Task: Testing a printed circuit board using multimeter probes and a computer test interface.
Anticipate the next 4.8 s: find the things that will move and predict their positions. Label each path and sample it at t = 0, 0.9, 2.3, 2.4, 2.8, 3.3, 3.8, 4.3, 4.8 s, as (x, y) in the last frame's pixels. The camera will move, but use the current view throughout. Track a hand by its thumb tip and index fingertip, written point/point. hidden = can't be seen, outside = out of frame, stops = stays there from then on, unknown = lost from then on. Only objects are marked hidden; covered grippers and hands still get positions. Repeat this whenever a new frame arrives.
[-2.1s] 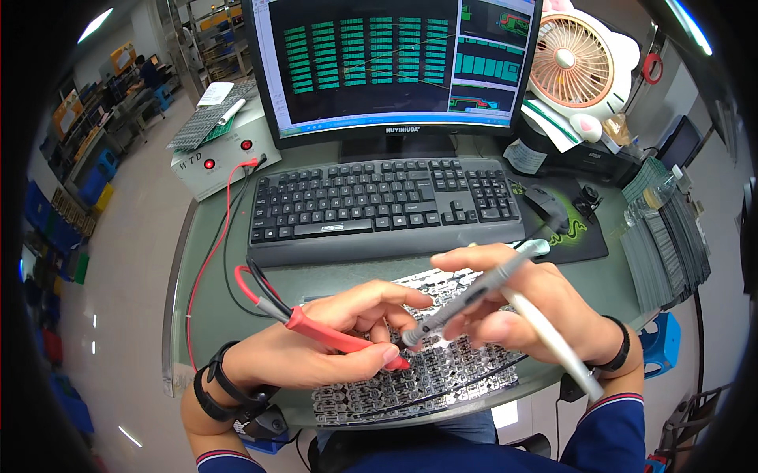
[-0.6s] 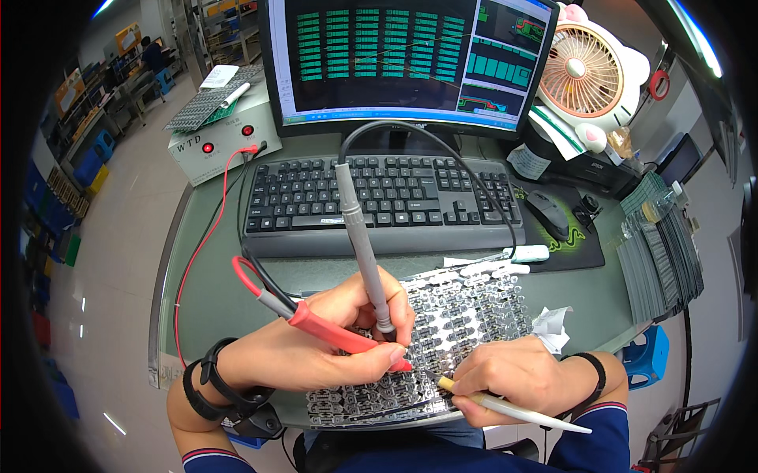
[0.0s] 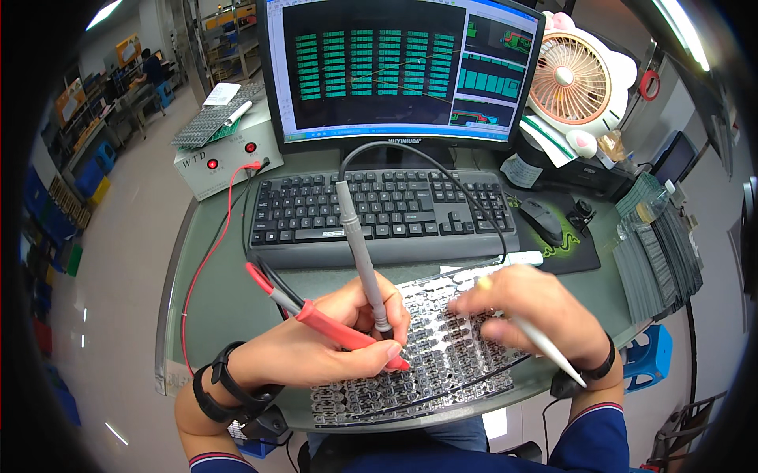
red multimeter probe: (343, 336) (318, 361) (321, 357) (318, 353) (271, 321) (221, 266) (323, 290) (341, 307) (331, 315)
gray multimeter probe: (362, 260) (312, 329) (317, 329) (317, 325) (248, 282) (200, 238) (307, 252) (329, 274) (318, 277)
white craft knife with yellow tip: (535, 336) (507, 404) (516, 247) (524, 242) (522, 311) (660, 275) (664, 292) (580, 227) (553, 217)
silver and black circuit panel: (424, 344) (425, 343) (433, 340) (433, 340) (429, 343) (644, 236) (653, 260) (665, 263) (665, 263)
left hand: (398, 356)/(395, 323) (349, 362)/(373, 393) (357, 358)/(378, 389) (360, 359)/(378, 391) (259, 266)/(342, 332) (195, 205)/(253, 246) (339, 247)/(367, 266) (384, 311)/(387, 286) (377, 316)/(377, 285)
right hand: (479, 335)/(469, 307) (457, 399)/(471, 388) (489, 231)/(490, 237) (495, 227)/(498, 234) (516, 374)/(481, 293) (634, 293)/(651, 254) (653, 292)/(667, 277) (551, 220)/(549, 193) (528, 194)/(522, 198)

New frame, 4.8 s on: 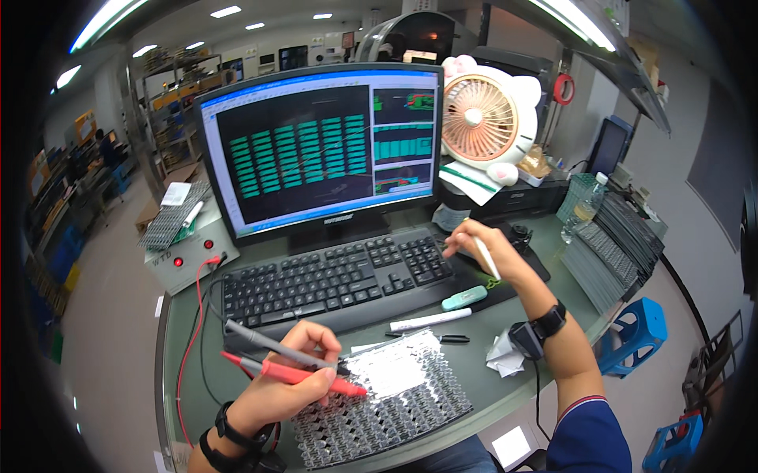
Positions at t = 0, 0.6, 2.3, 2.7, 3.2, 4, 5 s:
red multimeter probe: (301, 378) (303, 375) (308, 378) (305, 375) (308, 377) (309, 377) (280, 337)
gray multimeter probe: (284, 350) (285, 348) (290, 350) (286, 346) (279, 359) (285, 357) (274, 322)
white craft knife with yellow tip: (484, 252) (443, 253) (466, 249) (471, 244) (473, 246) (460, 279) (479, 264)
left hand: (337, 372)/(333, 348) (337, 372)/(330, 345) (343, 376)/(339, 350) (338, 369)/(339, 360) (342, 372)/(333, 360) (343, 373)/(346, 360) (295, 324)/(303, 325)
right hand: (456, 239)/(453, 244) (423, 244)/(424, 244) (448, 233)/(449, 236) (451, 228)/(451, 231) (453, 229)/(449, 234) (438, 266)/(439, 265) (454, 262)/(454, 254)

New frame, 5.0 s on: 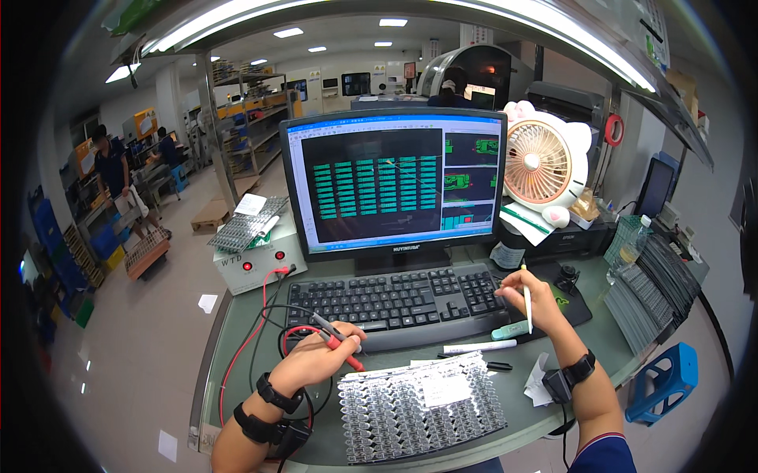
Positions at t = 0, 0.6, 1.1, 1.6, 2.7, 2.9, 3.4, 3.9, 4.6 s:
red multimeter probe: (339, 348) (321, 349) (338, 386) (346, 413) (347, 418) (345, 432) (347, 453) (330, 406) (323, 407)
gray multimeter probe: (335, 333) (310, 328) (328, 368) (350, 397) (350, 403) (349, 418) (360, 448) (354, 440) (348, 443)
white craft knife with yellow tip: (527, 299) (490, 394) (492, 393) (474, 394) (547, 402) (558, 393) (514, 399) (499, 408) (497, 411)
small white paper label: (445, 389) (446, 393) (444, 391) (432, 390) (541, 381) (543, 387) (544, 374) stops
left hand: (356, 337)/(361, 340) (323, 322)/(356, 341) (355, 372)/(381, 399) (377, 418)/(396, 441) (377, 427)/(396, 445) (381, 440)/(401, 452) (393, 470)/outside (393, 466)/(403, 471) (394, 467)/(407, 469)
right hand: (504, 296)/(505, 289) (486, 442)/(450, 377) (487, 437)/(454, 375) (456, 406)/(435, 387) (531, 415)/(531, 391) (534, 410)/(534, 383) (463, 403)/(455, 390) (445, 402)/(461, 393) (446, 403)/(461, 394)

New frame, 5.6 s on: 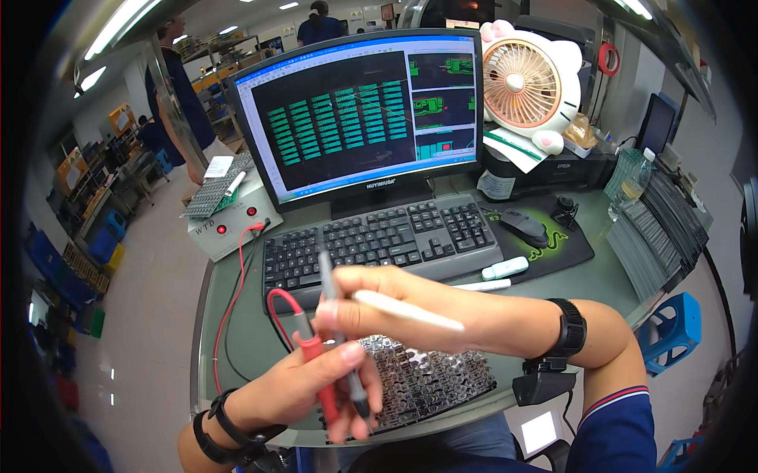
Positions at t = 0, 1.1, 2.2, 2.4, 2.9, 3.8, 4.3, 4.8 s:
red multimeter probe: (320, 374) (216, 382) (304, 366) (302, 370) (303, 384) (121, 368) (163, 363) (225, 361)
gray multimeter probe: (342, 339) (364, 276) (425, 258) (424, 256) (428, 264) (362, 250) (375, 232) (433, 293)
white craft knife with yellow tip: (400, 309) (416, 277) (457, 264) (460, 272) (465, 285) (395, 259) (390, 220) (491, 284)
silver and black circuit panel: (405, 381) (369, 355) (358, 287) (359, 293) (364, 302) (197, 312) (226, 346) (309, 360)
left hand: (354, 347)/(369, 409) (229, 355)/(254, 391) (347, 342)/(358, 310) (343, 345)/(354, 316) (351, 358)/(361, 337) (186, 374)/(156, 316) (190, 399)/(184, 343) (267, 391)/(273, 355)
right hand: (327, 306)/(325, 319) (366, 313)/(374, 304) (397, 245)/(398, 248) (392, 254)/(401, 253) (392, 267)/(402, 257) (360, 263)/(375, 261) (354, 229)/(365, 236) (445, 294)/(447, 265)

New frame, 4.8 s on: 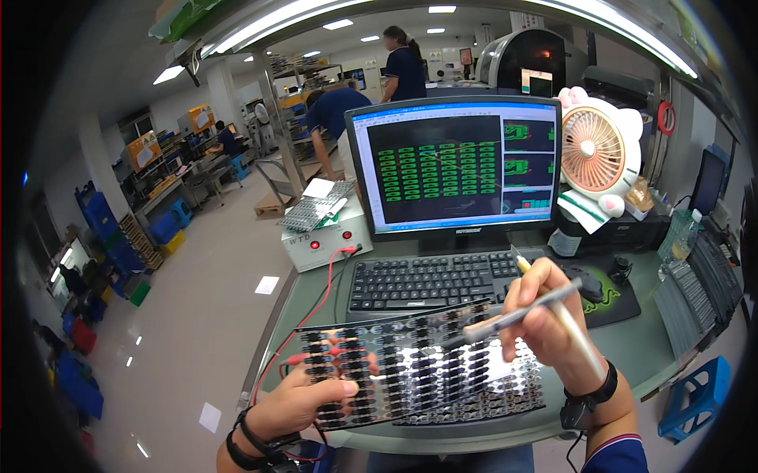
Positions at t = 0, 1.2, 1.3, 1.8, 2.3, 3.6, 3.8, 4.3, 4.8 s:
red multimeter probe: (320, 354) (340, 358) (340, 358) (345, 357) (304, 365) (312, 319) (340, 321) (376, 360) (355, 374)
gray multimeter probe: (519, 315) (489, 331) (488, 331) (536, 272) (534, 309) (300, 294) (333, 297) (376, 338) (360, 355)
white craft knife with yellow tip: (559, 311) (528, 342) (527, 342) (562, 298) (566, 321) (558, 337) (582, 292) (493, 339) (489, 364)
silver and black circuit panel: (399, 364) (406, 369) (405, 369) (406, 370) (463, 386) (460, 388) stops
white paint marker: (531, 330) (531, 330) (531, 330) (531, 330) hidden (536, 328) (553, 276) (470, 301) (487, 336)
white marker cap: hidden hidden hidden hidden hidden hidden hidden (416, 343) (399, 372)
left hand: (356, 384)/(364, 357) (365, 383)/(376, 360) (365, 383)/(376, 360) (361, 385)/(374, 362) (305, 350)/(322, 366) (302, 285)/(330, 293) (342, 298)/(392, 327) (405, 359)/(426, 394) (385, 376)/(401, 414)
right hand: (528, 315)/(530, 297) (486, 328)/(501, 315) (486, 330)/(498, 320) (517, 274)/(516, 280) (518, 330)/(522, 328) (552, 338)/(545, 322) (558, 298)/(551, 273) (434, 326)/(447, 319) (447, 360)/(467, 352)

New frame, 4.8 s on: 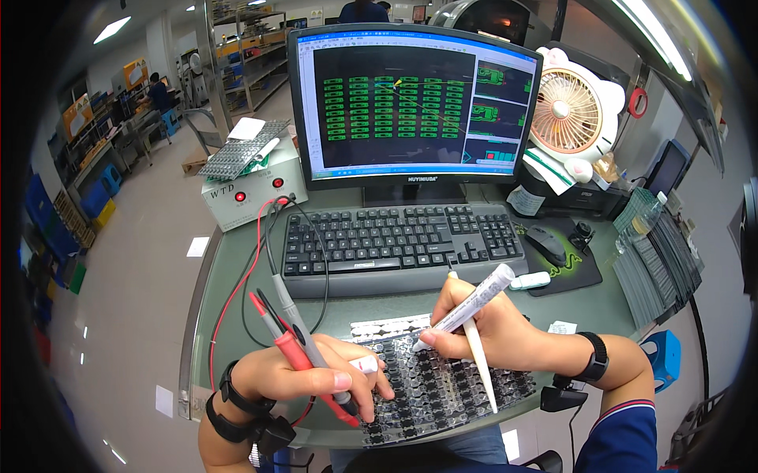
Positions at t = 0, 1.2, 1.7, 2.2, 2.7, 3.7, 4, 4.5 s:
red multimeter probe: (308, 372) (258, 296) (304, 365) (183, 367) (320, 369) (366, 361) stops
gray multimeter probe: (310, 345) (251, 277) (281, 344) (162, 344) (308, 337) (370, 332) (373, 325) (373, 325)
white craft knife with yellow tip: (474, 343) (512, 421) (532, 274) (428, 272) (507, 251) (521, 325) (503, 332) (500, 335)
silver and black circuit panel: (443, 380) (439, 376) (383, 214) (263, 323) (441, 366) (444, 375) stops
white paint marker: (467, 307) (496, 415) (536, 238) (413, 269) (491, 233) (526, 299) (505, 305) (502, 309)
white marker cap: (365, 364) (281, 254) (318, 291) (190, 318) (381, 346) (418, 348) stops
left hand: (350, 375)/(374, 415) (241, 248)/(291, 295) (253, 323)/(369, 350) (148, 324)/(212, 378) (354, 362)/(377, 398) (411, 368)/(410, 402) (413, 362)/(413, 399) (415, 361)/(416, 398)
right hand: (423, 342)/(443, 328) (482, 409)/(473, 398) (467, 225)/(444, 225) (410, 272)/(400, 269) (462, 240)/(456, 244) (469, 335)/(477, 314) (454, 340)/(469, 323) (454, 340)/(470, 324)

